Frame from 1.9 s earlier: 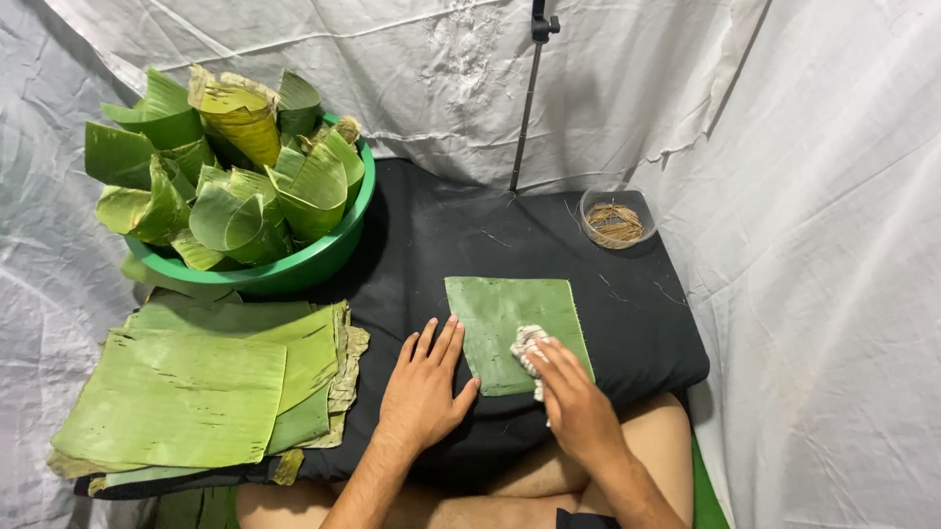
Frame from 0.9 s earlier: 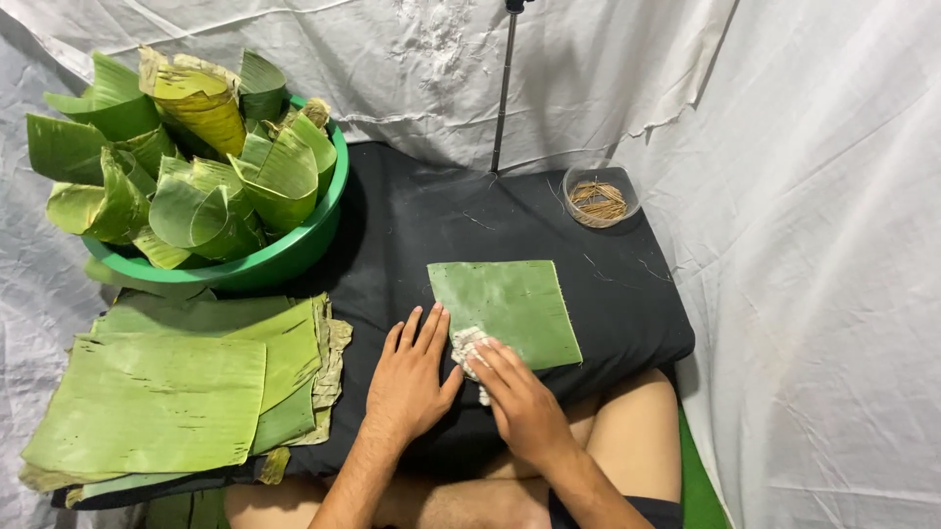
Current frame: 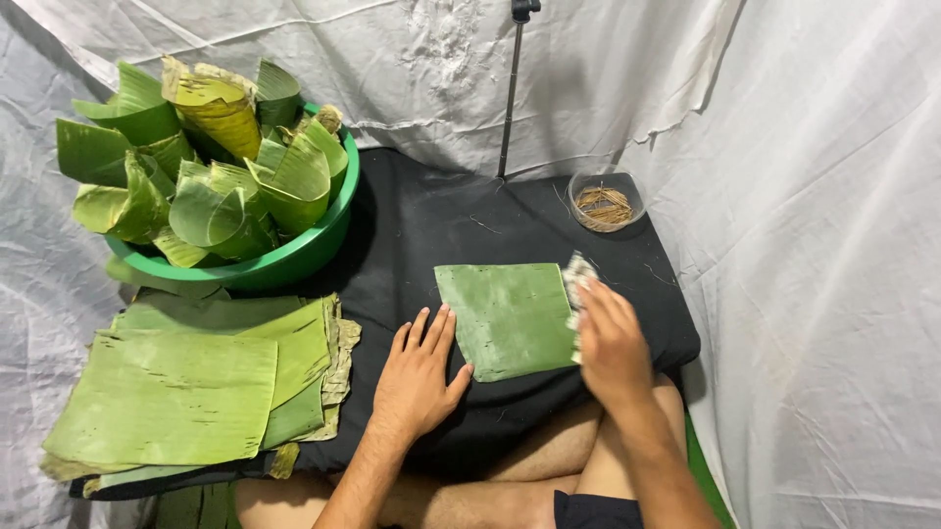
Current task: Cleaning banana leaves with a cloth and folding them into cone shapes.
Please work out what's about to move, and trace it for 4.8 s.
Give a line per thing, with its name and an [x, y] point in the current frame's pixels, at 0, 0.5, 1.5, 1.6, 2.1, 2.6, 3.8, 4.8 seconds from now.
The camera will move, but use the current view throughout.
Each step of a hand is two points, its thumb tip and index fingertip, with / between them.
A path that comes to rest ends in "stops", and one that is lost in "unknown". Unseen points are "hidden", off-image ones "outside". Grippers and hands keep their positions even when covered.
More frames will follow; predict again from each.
square green banana leaf piece: [507, 319] [507, 319] [507, 319] [507, 319] [507, 319] [515, 312] [504, 305] [481, 284]
white checkered cloth: [579, 288] [447, 289] [575, 268] [590, 270] [625, 309] [625, 309] [625, 309] [456, 242]
left hand: [469, 367]/[446, 315] [468, 364]/[444, 315] [471, 364]/[451, 315] [471, 365]/[451, 315] [448, 303]/[442, 275] [440, 275]/[438, 268] [439, 365]/[437, 345] [452, 340]/[444, 302]
right hand: [584, 320]/[578, 290] [465, 329]/[453, 297] [582, 304]/[572, 274] [595, 300]/[585, 272] [574, 261]/[567, 251] [545, 277]/[543, 268] [562, 327]/[555, 321] [484, 280]/[457, 257]

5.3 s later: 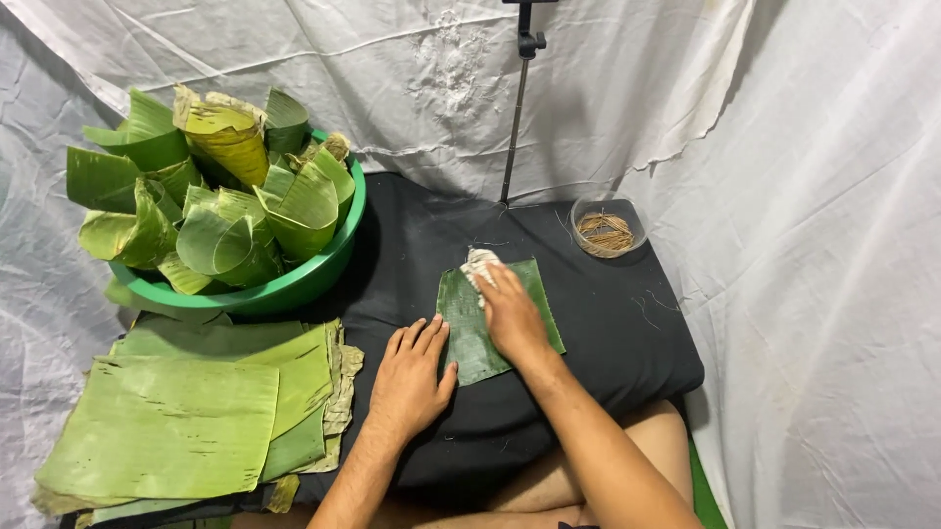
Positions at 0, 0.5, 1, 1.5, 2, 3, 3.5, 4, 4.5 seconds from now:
white checkered cloth: [479, 269] [537, 259] [428, 305] [488, 285] [555, 273] [484, 305] [554, 286] [421, 335] [476, 316]
left hand: [453, 367]/[445, 328] [456, 367]/[446, 328] [453, 366]/[443, 336] [454, 366]/[444, 332] [454, 368]/[445, 330] [442, 387]/[437, 354] [442, 391]/[438, 355] [438, 409]/[435, 376] [437, 411]/[436, 377]
right hand: [489, 302]/[474, 278] [548, 288]/[532, 267] [452, 333]/[431, 314] [503, 319]/[482, 297] [568, 300]/[548, 279] [502, 336]/[488, 309] [572, 309]/[558, 289] [451, 359]/[436, 331] [500, 346]/[486, 319]

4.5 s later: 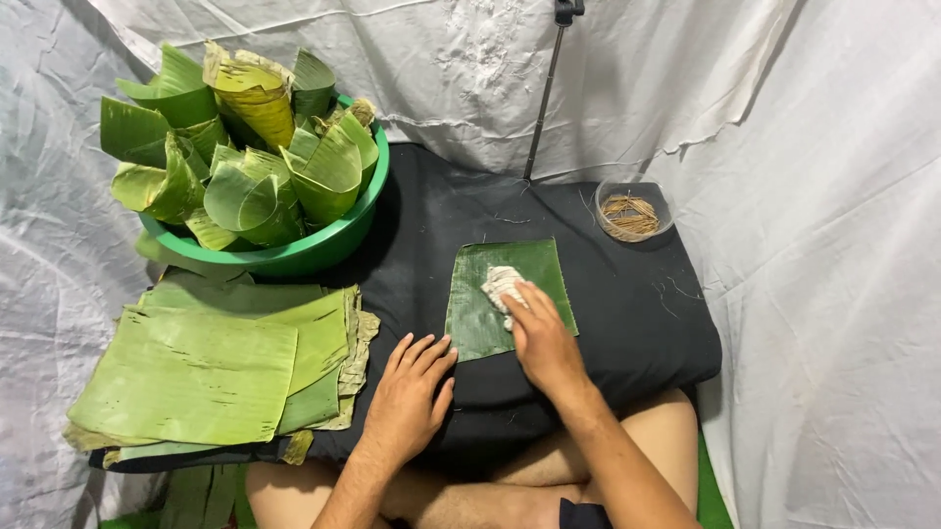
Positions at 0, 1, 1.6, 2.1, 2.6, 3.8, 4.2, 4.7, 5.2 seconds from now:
square green banana leaf piece: [500, 306] [500, 306] [500, 306] [500, 306] [500, 306] [500, 306] [500, 306] [512, 294] [533, 200]
white checkered cloth: [503, 287] [436, 321] [517, 300] [589, 280] [444, 335] [639, 289] [628, 295] [657, 309] [657, 309]
left hand: [450, 384]/[451, 351] [447, 390]/[449, 364] [445, 389]/[448, 364] [447, 392]/[450, 364] [446, 394]/[448, 370] [447, 393]/[449, 367] [447, 340]/[444, 338] [459, 258]/[460, 256] [460, 187]/[466, 182]
right hand: [516, 324]/[504, 296] [457, 360]/[443, 334] [536, 344]/[521, 313] [603, 317]/[591, 292] [468, 377]/[450, 345] [648, 332]/[639, 297] [624, 293]/[623, 278] [551, 258]/[545, 248] [573, 184]/[570, 173]

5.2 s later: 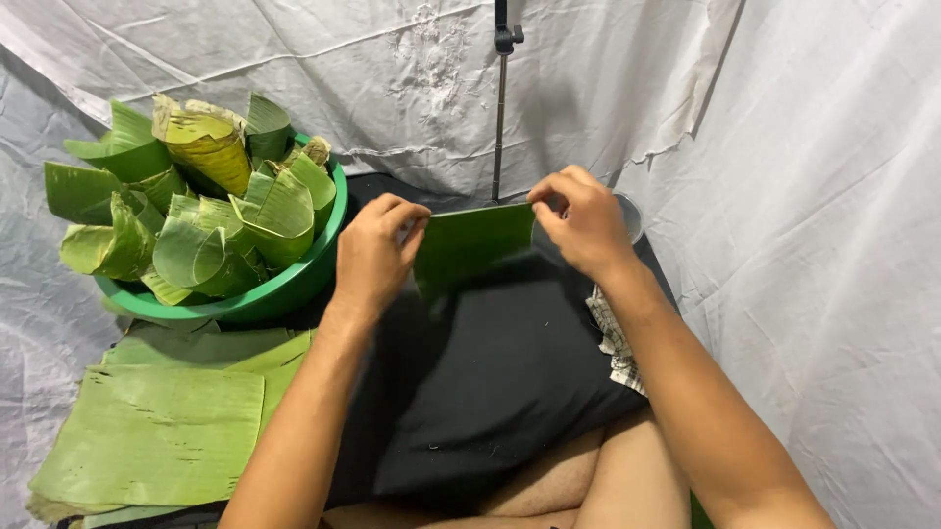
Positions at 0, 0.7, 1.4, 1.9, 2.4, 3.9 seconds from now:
square green banana leaf piece: [473, 247] [471, 332] [483, 345] [487, 339] [500, 360] [491, 358]
left hand: [421, 225]/[426, 221] [453, 403]/[450, 393] [459, 303]/[455, 281] [452, 308]/[449, 297] [450, 350]/[477, 320] [462, 348]/[467, 337]
right hand: [536, 213]/[531, 203] [555, 372]/[544, 366] [531, 310]/[521, 301] [534, 311]/[527, 291] [527, 287]/[532, 282] [496, 353]/[488, 345]

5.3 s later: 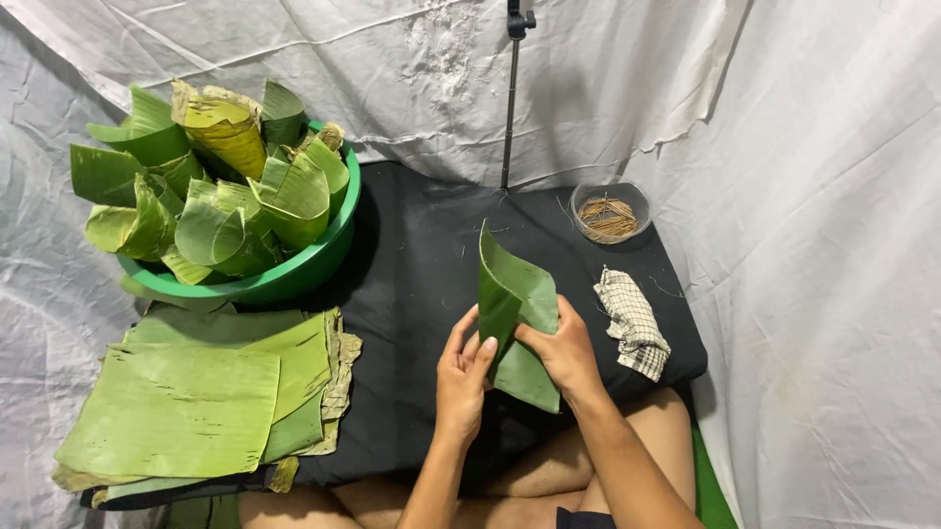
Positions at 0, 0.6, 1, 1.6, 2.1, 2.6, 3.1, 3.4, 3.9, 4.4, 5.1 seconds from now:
square green banana leaf piece: [515, 316] [492, 298] [486, 306] [461, 309] [456, 307] [447, 316] [454, 306] [458, 311] [459, 309] [455, 309] [473, 310]
left hand: [494, 345]/[481, 307] [486, 345]/[468, 312] [461, 348]/[465, 331] [470, 334]/[474, 318] [470, 338]/[469, 317] [460, 322]/[456, 302] [465, 329]/[469, 329] [485, 320]/[480, 305] [499, 324]/[477, 301] [507, 317]/[468, 314] [490, 326]/[480, 324]
right hand: [517, 332]/[528, 308] [486, 350]/[502, 310] [488, 349]/[490, 313] [477, 366]/[476, 333] [489, 356]/[487, 333] [499, 358]/[519, 320] [508, 352]/[503, 324] [519, 343]/[515, 313] [517, 338]/[511, 310] [518, 342]/[515, 311] [526, 329]/[515, 306]

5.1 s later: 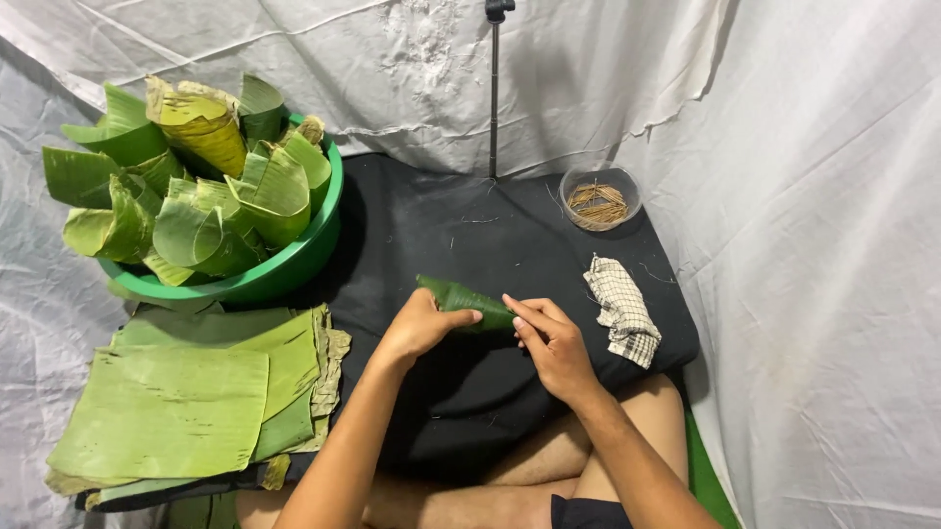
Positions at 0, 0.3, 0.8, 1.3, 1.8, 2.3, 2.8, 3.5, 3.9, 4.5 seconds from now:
square green banana leaf piece: [462, 303] [469, 301] [476, 300] [477, 296] [482, 289] [531, 246] [549, 231] [540, 231] [498, 268] [464, 299]
thin wooden toothpick: hidden hidden hidden hidden hidden hidden hidden [596, 200] [555, 265] [518, 302]
left hand: [480, 318]/[471, 316] [505, 316]/[485, 307] [522, 303]/[487, 321] [513, 318]/[498, 300] [520, 319]/[501, 301] [579, 265]/[540, 276] [580, 245]/[549, 261] [573, 241]/[544, 262] [540, 286]/[513, 272] [507, 320]/[481, 304]
right hand: [516, 321]/[504, 298] [517, 320]/[505, 294] [523, 314]/[512, 293] [528, 311]/[532, 295] [527, 304]/[535, 290] [576, 261]/[579, 255] [603, 201]/[601, 202] [608, 200]/[600, 197] [561, 267]/[559, 258] [525, 305]/[522, 303]

